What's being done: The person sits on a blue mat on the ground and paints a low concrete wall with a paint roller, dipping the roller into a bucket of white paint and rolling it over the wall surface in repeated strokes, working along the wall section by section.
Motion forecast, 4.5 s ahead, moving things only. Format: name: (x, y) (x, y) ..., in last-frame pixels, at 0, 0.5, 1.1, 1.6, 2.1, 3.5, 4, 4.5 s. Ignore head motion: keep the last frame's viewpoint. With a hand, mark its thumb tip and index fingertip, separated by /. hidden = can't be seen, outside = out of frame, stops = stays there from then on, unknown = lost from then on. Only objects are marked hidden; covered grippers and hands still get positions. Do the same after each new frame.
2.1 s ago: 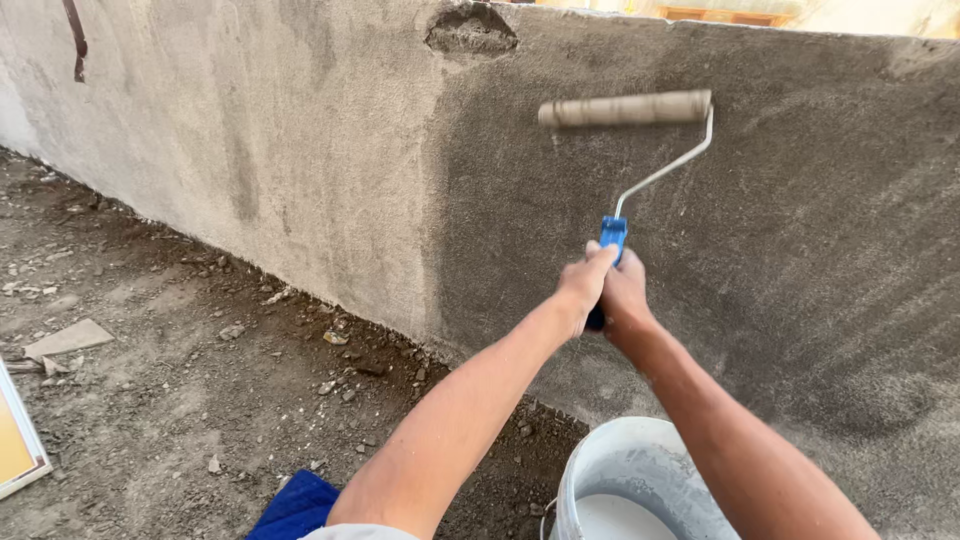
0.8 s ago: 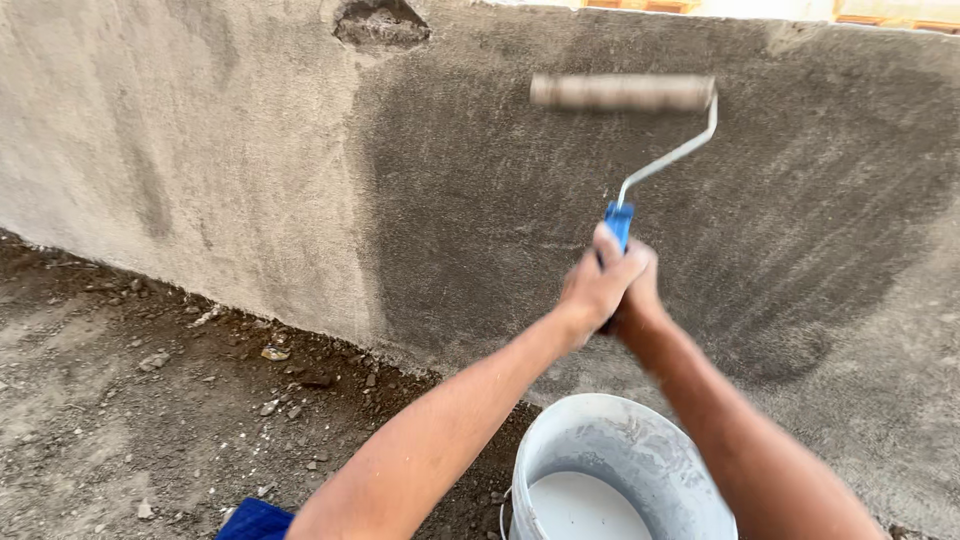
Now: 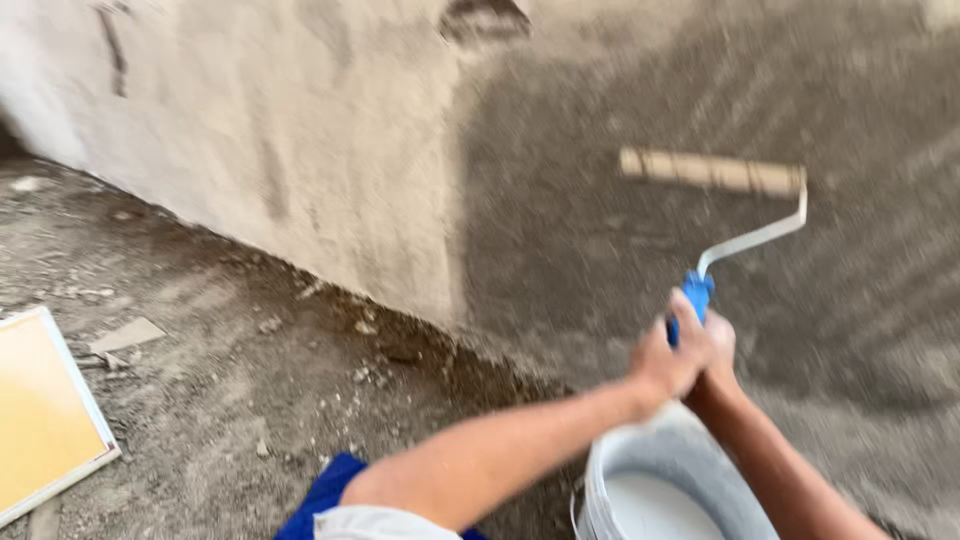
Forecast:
large paint roller with blue handle: (730, 246) (744, 231) (724, 269) (798, 262) (864, 223) (945, 299) outside (944, 519)
left hand: (715, 340)/(671, 327) (743, 323)/(706, 316) (721, 348)/(687, 348) (787, 364)/(750, 345) (870, 324)/(813, 313) outside/(908, 414) outside/(945, 413) outside
right hand: (679, 300)/(678, 323) (692, 287)/(692, 312) (682, 318)/(667, 336) (739, 318)/(723, 337) (839, 270)/(817, 289) (903, 372)/(886, 390) (943, 371)/(918, 388) outside

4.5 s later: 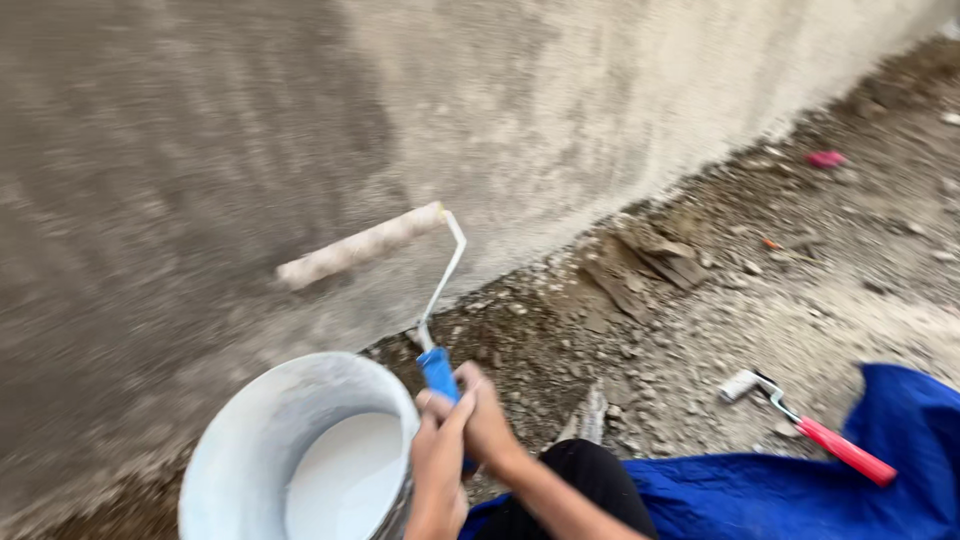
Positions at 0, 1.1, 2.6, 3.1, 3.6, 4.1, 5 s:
large paint roller with blue handle: (434, 300) (384, 375) (430, 292) (339, 106) (415, 263) (279, 193) (182, 226)
left hand: (462, 402)/(459, 397) (475, 465)/(466, 479) (457, 337)/(467, 352) (394, 195)/(404, 204) (456, 321)/(464, 334) (359, 247)/(386, 253) (262, 237)/(298, 244)
right hand: (422, 397)/(445, 396) (425, 473)/(438, 469) (431, 341)/(438, 361) (369, 195)/(388, 213) (425, 322)/(444, 332) (348, 260)/(350, 258) (279, 314)/(255, 257)

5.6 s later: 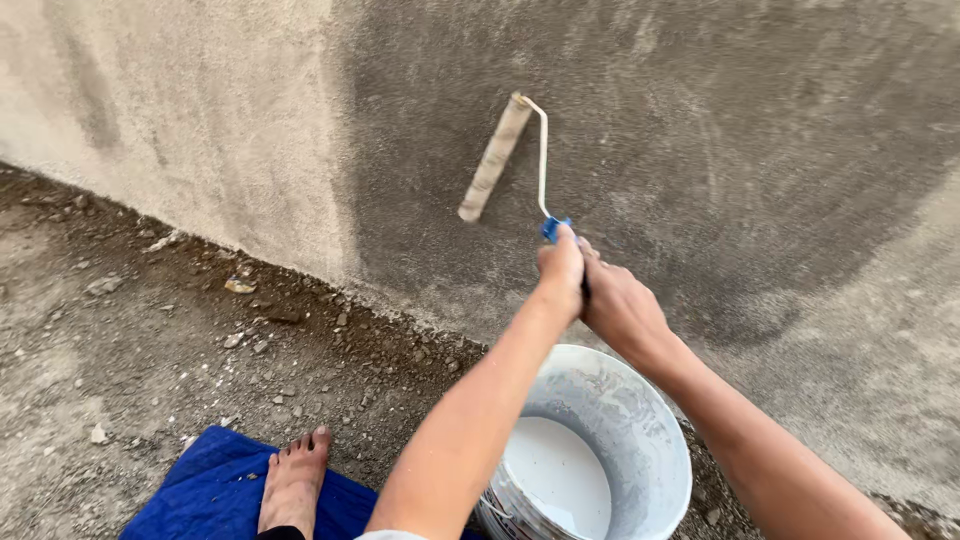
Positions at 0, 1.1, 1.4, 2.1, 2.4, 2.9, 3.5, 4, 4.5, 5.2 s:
large paint roller with blue handle: (543, 183) (505, 209) (554, 238) (382, 220) (415, 231) (532, 260) (383, 259) (477, 263) (683, 297) (675, 296)
left hand: (564, 219)/(584, 242) (532, 230)/(558, 249) (581, 261)/(602, 282) (406, 230)/(420, 238) (437, 239)/(458, 251) (559, 274)/(584, 287) (397, 264)/(424, 270) (508, 267)/(538, 276) (721, 322)/(738, 341) (698, 334)/(702, 358)
right hand: (577, 292)/(580, 236) (563, 300)/(559, 271) (614, 333)/(617, 326) (430, 279)/(430, 275) (472, 298)/(467, 297) (605, 330)/(601, 318) (433, 308)/(432, 305) (554, 318)/(547, 311) (777, 397)/(776, 361) (718, 413)/(731, 392)

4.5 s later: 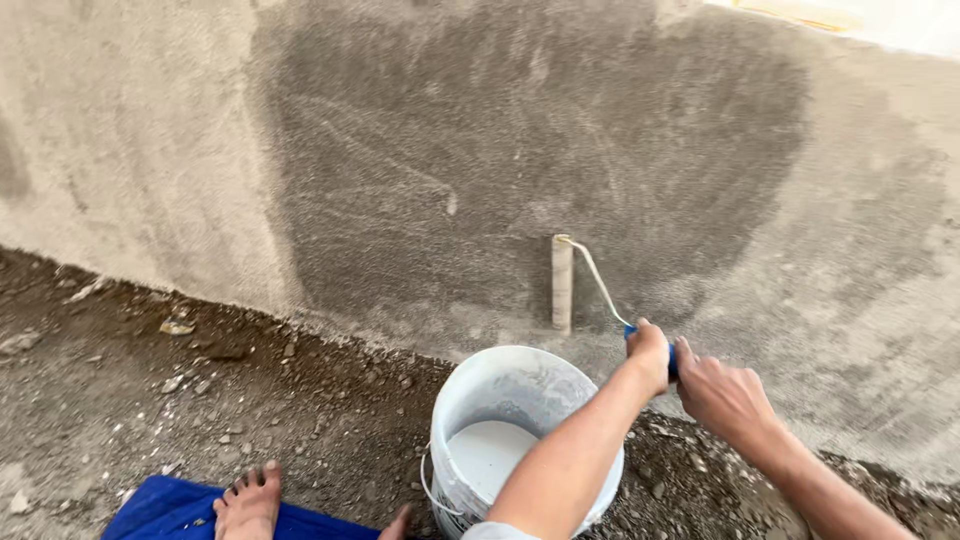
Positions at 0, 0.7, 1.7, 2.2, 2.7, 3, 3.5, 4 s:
large paint roller with blue handle: (605, 291) (597, 291) (397, 203) (638, 300) (658, 297) (668, 183) (633, 215) (631, 221)
left hand: (638, 310)/(656, 326) (621, 323)/(628, 345) (427, 213)/(439, 231) (675, 336)/(666, 356) (671, 379)/(659, 384) (665, 272)/(660, 277) (605, 288)/(610, 317) (600, 295)/(592, 328)
right hand: (689, 371)/(686, 339) (641, 392)/(652, 372) (464, 268)/(466, 260) (656, 399)/(677, 381) (647, 394)/(644, 394) (649, 285)/(655, 275) (585, 335)/(618, 303) (595, 359)/(614, 309)

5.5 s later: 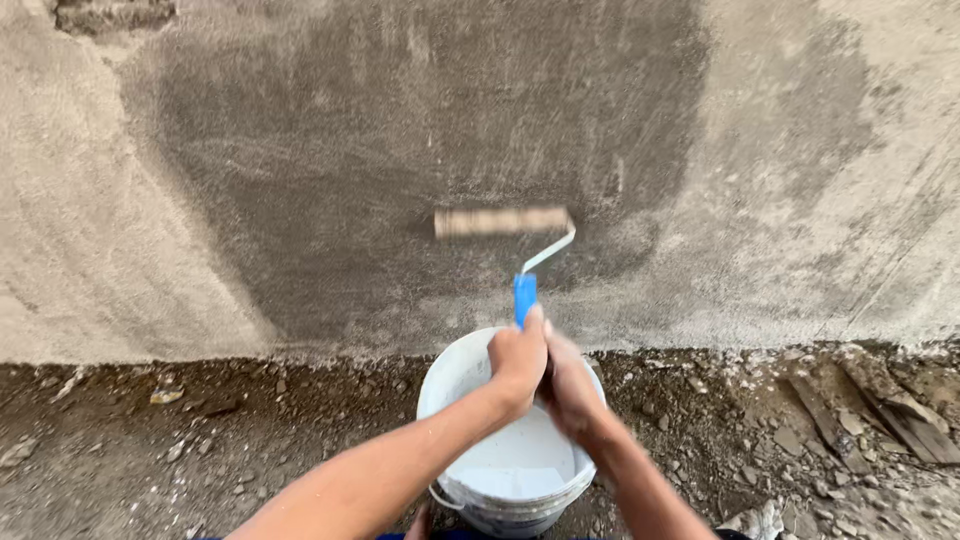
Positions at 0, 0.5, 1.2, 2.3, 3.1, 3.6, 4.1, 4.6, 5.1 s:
large paint roller with blue handle: (538, 258) (526, 185) (542, 249) (598, 311) (650, 55) (629, 274) (704, 75) (647, 252) (657, 240)
left hand: (535, 312)/(540, 346) (524, 255)/(526, 271) (532, 304)/(552, 324) (623, 425)/(610, 424) (663, 317)/(627, 247) (657, 436)/(642, 385) (723, 262)/(681, 221) (663, 361)/(655, 359) (575, 352)/(557, 337)
right hand: (551, 326)/(526, 338) (533, 243)/(515, 277) (535, 299)/(529, 319) (589, 350)/(586, 374) (643, 129)/(628, 161) (621, 322)/(613, 347) (695, 142)/(672, 173) (639, 298)/(626, 325) (651, 301)/(648, 323)

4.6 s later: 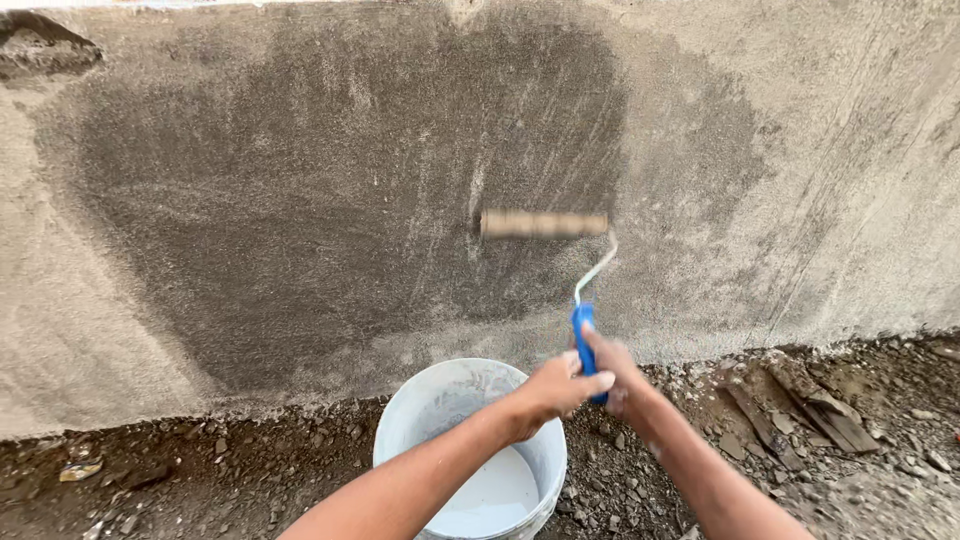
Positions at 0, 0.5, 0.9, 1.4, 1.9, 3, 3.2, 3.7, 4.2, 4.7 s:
large paint roller with blue handle: (588, 278) (595, 266) (587, 238) (575, 313) (578, 322) (552, 318) (491, 311) (393, 299) (418, 281) (369, 291)
left hand: (610, 380)/(603, 379) (528, 379)/(511, 366) (436, 334)/(418, 320) (517, 400)/(480, 371) (528, 350)/(497, 363) (518, 427)/(507, 399) (507, 418)/(513, 397) (420, 379)/(429, 370) (433, 386)/(442, 381) (398, 375)/(419, 380)
right hand: (585, 322)/(575, 348) (595, 324)/(594, 345) (577, 293)/(571, 313) (555, 348)/(555, 373) (550, 346)/(557, 369) (547, 392)/(552, 389) (500, 392)/(507, 391) (408, 376)/(431, 363) (416, 386)/(441, 344) (401, 396)/(413, 346)

